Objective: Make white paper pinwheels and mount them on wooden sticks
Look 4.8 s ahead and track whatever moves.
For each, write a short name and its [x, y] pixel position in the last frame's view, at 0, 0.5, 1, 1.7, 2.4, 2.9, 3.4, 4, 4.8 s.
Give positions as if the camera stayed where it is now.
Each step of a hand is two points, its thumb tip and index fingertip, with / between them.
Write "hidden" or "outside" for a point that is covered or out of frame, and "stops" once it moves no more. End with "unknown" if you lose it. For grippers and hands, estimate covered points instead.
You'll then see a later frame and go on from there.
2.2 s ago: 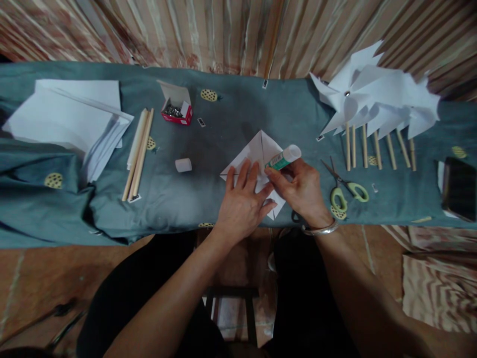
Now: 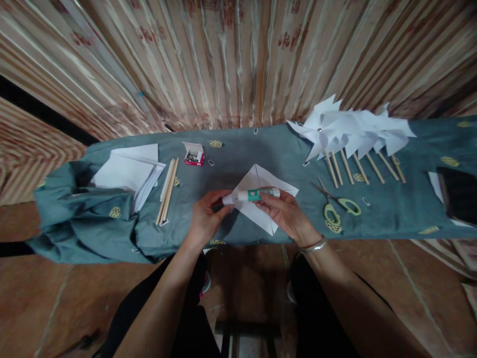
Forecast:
green and white glue stick: [258, 194] [256, 197] [250, 201] [206, 190] stops
white glue stick cap: [228, 200] [233, 201] [231, 205] [193, 201] stops
left hand: [235, 206]/[232, 195] [239, 206]/[238, 194] [242, 209]/[240, 199] [206, 200]/[199, 185] [258, 223]/[260, 217] [258, 219]/[261, 214] [258, 218]/[260, 215] [256, 216]/[262, 210] [256, 213]/[261, 208]
right hand: [262, 195]/[261, 191] [259, 198]/[259, 194] [252, 201]/[251, 198] [276, 212]/[264, 206] [284, 213]/[268, 207] [280, 215]/[269, 208] [270, 211]/[269, 211] [269, 204]/[268, 205] [269, 203]/[268, 204]

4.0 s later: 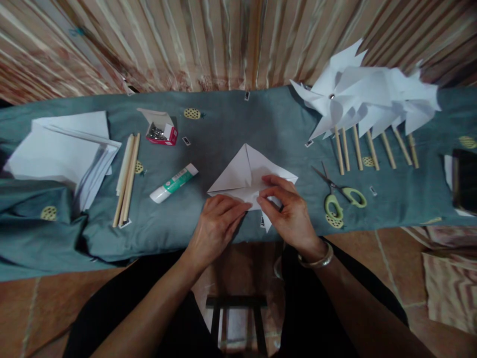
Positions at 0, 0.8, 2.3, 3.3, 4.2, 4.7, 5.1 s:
right hand: [260, 198]/[259, 200] [260, 197]/[259, 198] [266, 199]/[247, 185] [264, 202]/[246, 188] [265, 201]/[246, 188] [273, 196]/[255, 178] [285, 182]/[282, 164]

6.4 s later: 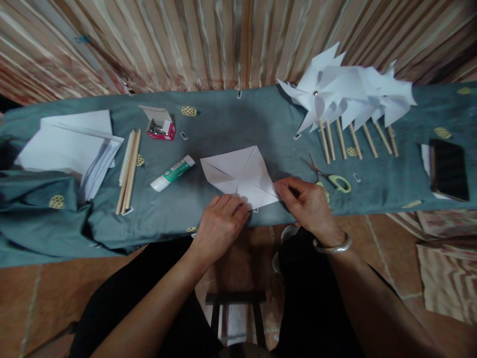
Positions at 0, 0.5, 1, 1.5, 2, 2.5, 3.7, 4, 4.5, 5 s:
white slit paper square (pinwheel): [240, 181] [247, 184] [255, 189] [252, 187] stops
left hand: [248, 211]/[249, 208] [250, 219]/[252, 215] [239, 219]/[245, 214] [249, 223]/[253, 216] [245, 218]/[255, 205] stops
right hand: [278, 186]/[273, 189] [287, 184]/[280, 181] [278, 212]/[266, 202] [270, 213]/[261, 212] [263, 203]/[260, 204] [261, 200]/[259, 199] [265, 203]/[245, 190] [265, 203]/[246, 191] [260, 203]/[243, 192] [258, 201]/[244, 193]

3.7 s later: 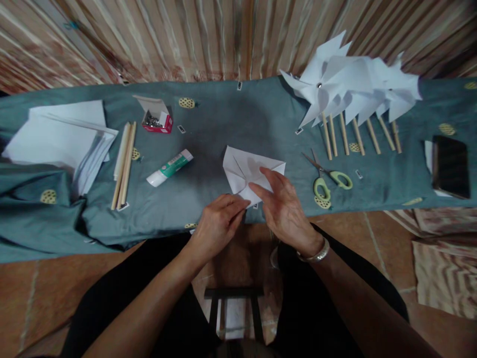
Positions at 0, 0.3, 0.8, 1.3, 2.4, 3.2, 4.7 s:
left hand: [244, 209]/[252, 204] [244, 209]/[252, 204] [243, 211]/[252, 204] [243, 212]/[252, 205] [243, 211]/[252, 205] [234, 209]/[244, 201] [243, 223]/[250, 219]
right hand: [265, 200]/[245, 186] [264, 200]/[245, 187] [259, 199]/[243, 188] [257, 197]/[243, 189] [264, 196]/[245, 186] [280, 169]/[274, 157] [287, 174]/[279, 169]

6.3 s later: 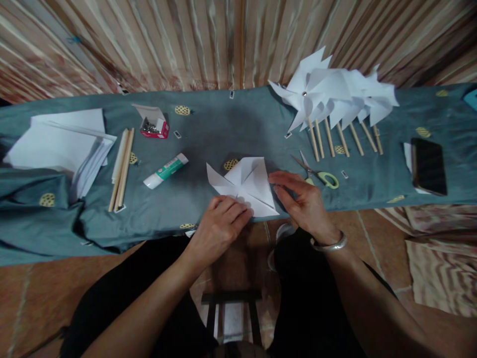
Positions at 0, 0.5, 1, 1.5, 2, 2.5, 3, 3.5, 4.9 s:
left hand: [247, 218]/[252, 213] [236, 220]/[241, 216] [237, 222]/[240, 217] [235, 219]/[238, 210] stops
right hand: [276, 189]/[265, 183] [265, 213]/[251, 206] [256, 211]/[253, 210] [245, 197]/[244, 198] [244, 195]/[243, 199] [244, 195]/[244, 197] [244, 195]/[243, 196] [243, 196]/[234, 193] [241, 205]/[229, 195]

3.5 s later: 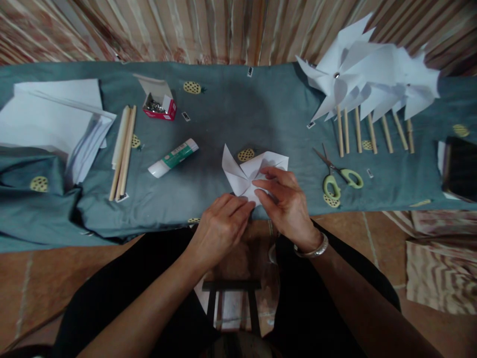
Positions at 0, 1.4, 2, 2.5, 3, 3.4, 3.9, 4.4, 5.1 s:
white slit paper square (pinwheel): [251, 180] [250, 180] [253, 180] [254, 180] [262, 181] [256, 184] [252, 179] stops
left hand: [249, 215]/[257, 206] [248, 214]/[255, 207] [248, 213]/[255, 205] [247, 213]/[255, 204] [243, 202]/[253, 195] [230, 191]/[242, 185] [228, 189]/[243, 172] [259, 217]/[266, 212] [256, 211]/[256, 209]
right hand: [260, 190]/[249, 187] [255, 200]/[243, 188] [270, 190]/[255, 179] [277, 163]/[270, 147] [291, 166]/[288, 154] [288, 187]/[285, 179] [284, 192]/[284, 186] [295, 185]/[292, 172] [297, 191]/[281, 186]

